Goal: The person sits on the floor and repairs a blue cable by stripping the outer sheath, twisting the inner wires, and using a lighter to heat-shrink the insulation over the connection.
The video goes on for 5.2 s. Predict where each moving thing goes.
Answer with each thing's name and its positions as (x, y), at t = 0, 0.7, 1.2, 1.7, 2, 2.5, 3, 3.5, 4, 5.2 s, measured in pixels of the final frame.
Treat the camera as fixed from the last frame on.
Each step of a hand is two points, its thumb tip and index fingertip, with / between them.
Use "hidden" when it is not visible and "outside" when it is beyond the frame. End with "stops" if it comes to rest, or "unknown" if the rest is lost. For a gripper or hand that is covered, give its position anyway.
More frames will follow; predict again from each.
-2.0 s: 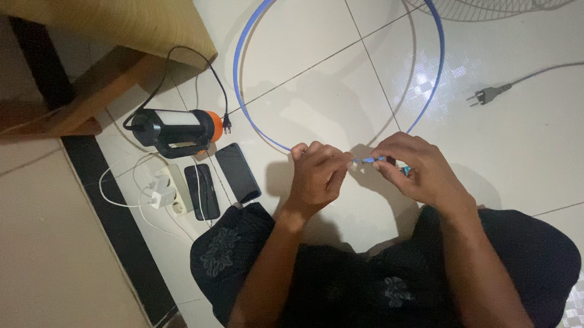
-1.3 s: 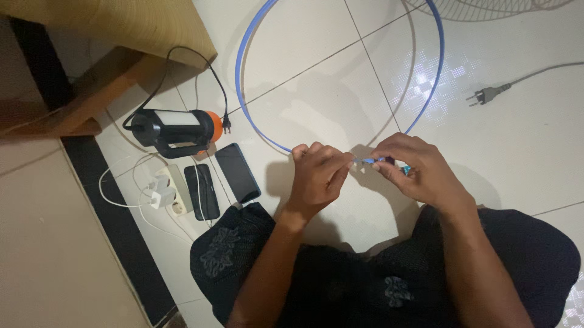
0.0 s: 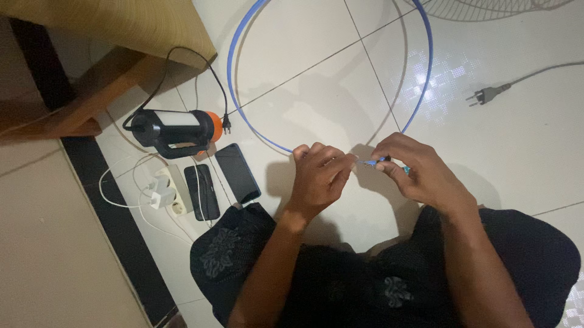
right hand: (377, 166)/(372, 160) (375, 168)/(370, 158) (371, 163)/(368, 155) (370, 162)/(369, 157) (369, 161)/(367, 156) (371, 161)/(367, 153) (369, 164)/(367, 154) (365, 162)/(366, 155) stops

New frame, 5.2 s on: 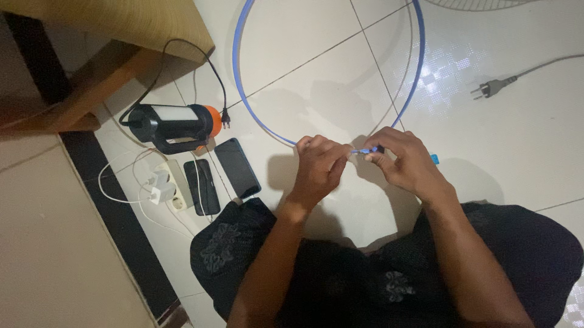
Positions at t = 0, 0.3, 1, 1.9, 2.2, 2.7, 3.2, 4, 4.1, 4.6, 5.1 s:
left hand: (348, 154)/(351, 151) (348, 153)/(351, 151) (347, 155)/(350, 153) (349, 154)/(352, 148) (348, 152)/(348, 142) (346, 151)/(344, 143) (348, 152)/(348, 146) (348, 152)/(347, 147) (347, 151)/(345, 145) (345, 151)/(344, 148) (340, 153)/(340, 147)
right hand: (363, 157)/(366, 150) (364, 157)/(366, 148) (363, 156)/(365, 148) (360, 165)/(363, 141) (380, 157)/(372, 133) (390, 126)/(376, 144) (363, 142)/(362, 152) (361, 145)/(360, 154) (361, 143)/(358, 151) (370, 138)/(360, 147) (370, 134)/(364, 145)

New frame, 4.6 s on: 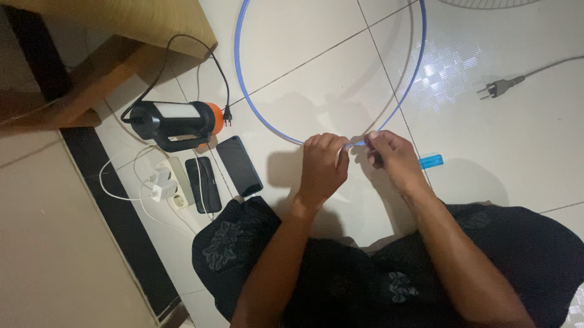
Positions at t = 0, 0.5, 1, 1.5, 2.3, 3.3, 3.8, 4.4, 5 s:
blue cable loop: (238, 69) (235, 69) (235, 70) (224, 70) (215, 72) (214, 69) stops
left hand: (348, 148)/(347, 144) (344, 150)/(343, 144) (337, 154)/(338, 148) (347, 141)/(352, 136) (360, 164)/(359, 162) (369, 163)/(376, 166) (365, 156)/(370, 158) (341, 140)/(342, 130) (348, 147)/(352, 137)
right hand: (373, 134)/(363, 144) (374, 131)/(367, 142) (386, 124)/(379, 136) (366, 146)/(368, 156) (356, 150)/(371, 164) (374, 169)/(377, 155) (374, 168)/(385, 150) (390, 150)/(405, 134) (368, 160)/(387, 138)

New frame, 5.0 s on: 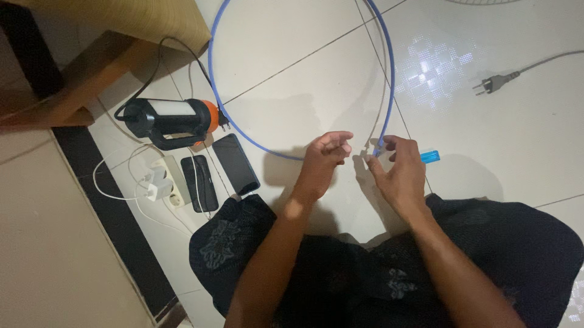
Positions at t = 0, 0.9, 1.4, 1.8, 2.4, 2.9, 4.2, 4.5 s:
small thin wire piece: hidden (355, 166) (368, 170) (380, 173) hidden hidden (387, 159) (372, 154)
left hand: (348, 148)/(351, 138) (357, 153)/(360, 144) (348, 146)/(352, 141) (355, 157)/(364, 155) (355, 147)/(361, 155) (361, 152)/(367, 155) (344, 145)/(343, 131) (367, 154)/(372, 147)
right hand: (367, 160)/(386, 139) (364, 164)/(366, 148) (366, 159)/(366, 156) (361, 164)/(360, 156) (386, 149)/(388, 160) (366, 162)/(372, 160) (391, 147)/(387, 156) (372, 156)/(374, 148)

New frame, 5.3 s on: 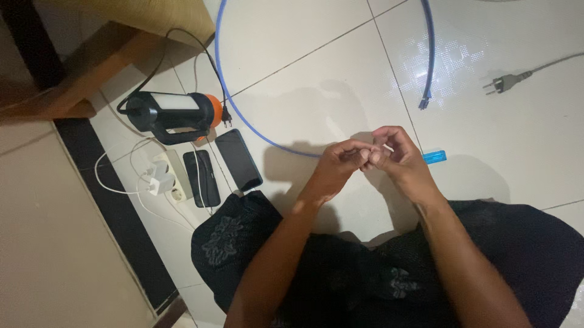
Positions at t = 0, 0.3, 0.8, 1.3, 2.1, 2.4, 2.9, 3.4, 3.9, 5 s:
small thin wire piece: (381, 149) (372, 154) (383, 146) (367, 162) hidden hidden hidden hidden hidden hidden
left hand: (369, 154)/(376, 152) (368, 153)/(370, 158) (358, 142)/(359, 152) (369, 150)/(370, 150) (352, 147)/(350, 136) (342, 140)/(343, 134) (330, 135)/(330, 130) (329, 132)/(329, 128) (337, 143)/(336, 141) (362, 141)/(375, 140)
right hand: (370, 155)/(372, 137) (374, 148)/(373, 142) (387, 134)/(380, 144) (373, 146)/(375, 160) (388, 132)/(392, 114) (387, 127)/(385, 122) (386, 125)/(387, 123) (391, 125)/(393, 122) (370, 136)/(380, 140) (385, 141)/(400, 131)

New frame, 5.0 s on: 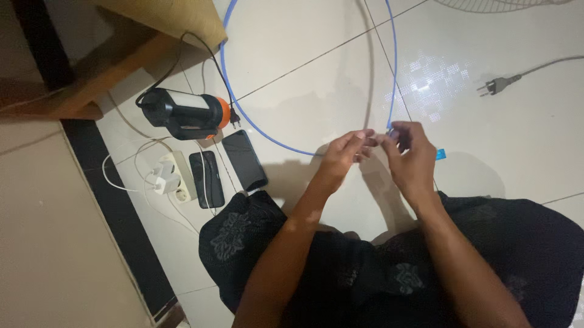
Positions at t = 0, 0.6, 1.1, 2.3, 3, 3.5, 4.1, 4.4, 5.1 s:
blue cable loop: (223, 60) (224, 60) (225, 58) (247, 61) (250, 61) stops
left hand: (360, 137)/(373, 137) (373, 149)/(376, 149) (375, 155)/(375, 147) (365, 147)/(364, 143) (370, 159)/(371, 146) (367, 147)/(362, 142) (366, 150)/(363, 149) (361, 147)/(360, 146) (370, 156)/(365, 147)
right hand: (383, 137)/(396, 128) (384, 156)/(383, 151) (382, 149)/(380, 149) (381, 145)/(377, 149) (374, 148)/(373, 151) (376, 145)/(375, 151) (374, 148)/(370, 149) (376, 146)/(375, 153) (374, 145)/(375, 154)

